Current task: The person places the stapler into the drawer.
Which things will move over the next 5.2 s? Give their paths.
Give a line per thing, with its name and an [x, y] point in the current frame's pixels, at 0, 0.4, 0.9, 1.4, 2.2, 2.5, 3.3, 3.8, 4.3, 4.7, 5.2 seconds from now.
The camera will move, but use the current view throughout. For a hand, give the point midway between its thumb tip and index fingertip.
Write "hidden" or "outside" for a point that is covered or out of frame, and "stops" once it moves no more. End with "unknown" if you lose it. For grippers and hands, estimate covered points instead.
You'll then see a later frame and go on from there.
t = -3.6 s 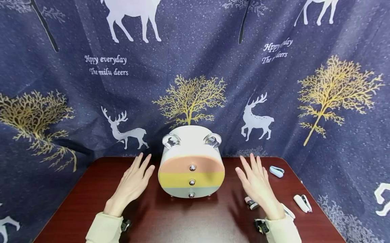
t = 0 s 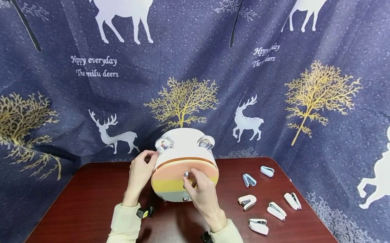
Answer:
peach drawer with silver knob: [184, 171] [185, 174] [186, 179] [186, 182] [186, 186] stops
right hand: [185, 177] [185, 182] [185, 190] [186, 197] [188, 203] [188, 204] [229, 185] [261, 172] [280, 170] [292, 173] [295, 180]

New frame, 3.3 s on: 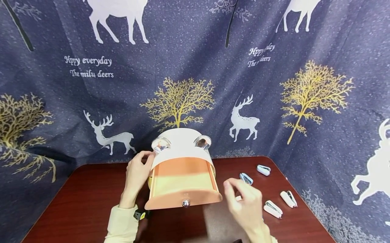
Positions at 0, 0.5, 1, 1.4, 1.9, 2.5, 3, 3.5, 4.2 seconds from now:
small white stapler: [289, 198] [289, 198] [289, 198] [289, 198] [289, 198] [289, 200] [288, 198] [289, 195] [278, 176]
right hand: [225, 185] [258, 171] [276, 169] [288, 172] [291, 179] [288, 195] [286, 200] [288, 195] [273, 175]

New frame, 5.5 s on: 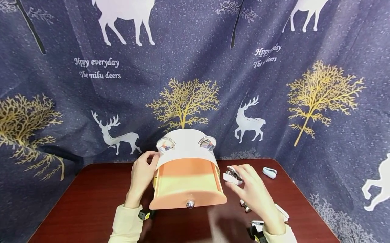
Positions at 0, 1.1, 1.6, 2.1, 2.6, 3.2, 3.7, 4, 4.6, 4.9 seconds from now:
small white stapler: [233, 176] [194, 171] [182, 175] [174, 179] stops
right hand: [228, 176] [188, 175] [178, 178] [172, 181] [170, 178] [169, 177] [188, 174] [204, 168] [235, 177] [246, 188]

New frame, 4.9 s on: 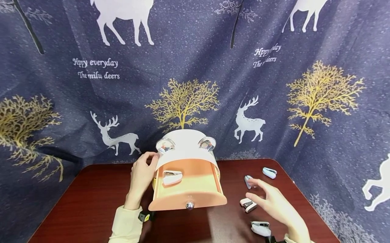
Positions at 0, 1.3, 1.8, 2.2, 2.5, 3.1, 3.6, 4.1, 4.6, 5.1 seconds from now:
small white stapler: [276, 213] [276, 213] [279, 214] [280, 213] [279, 213] [279, 210] [276, 202] [263, 191] [253, 187] [235, 183]
right hand: [246, 189] [278, 208] [279, 216] [280, 218] [278, 216] [278, 214] [276, 205] [263, 194] [252, 190] [234, 185]

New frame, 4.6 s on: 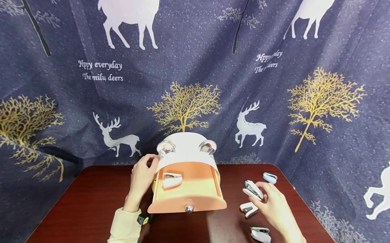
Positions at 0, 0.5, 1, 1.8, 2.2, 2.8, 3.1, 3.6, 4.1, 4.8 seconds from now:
small white stapler: [253, 190] [235, 186] [227, 183] [200, 174] [195, 175] [189, 171] stops
right hand: [253, 194] [234, 188] [225, 185] [198, 179] [195, 180] [192, 176] [185, 171] [183, 173] [193, 181] [212, 179]

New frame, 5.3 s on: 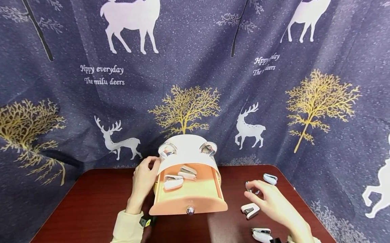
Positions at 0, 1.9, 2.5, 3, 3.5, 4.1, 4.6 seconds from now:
small white stapler: [262, 236] [261, 229] [255, 204] [237, 186] [223, 180] [207, 182] [200, 185]
right hand: [245, 194] [264, 234] [256, 208] [237, 191] [224, 184] [207, 185] [200, 187]

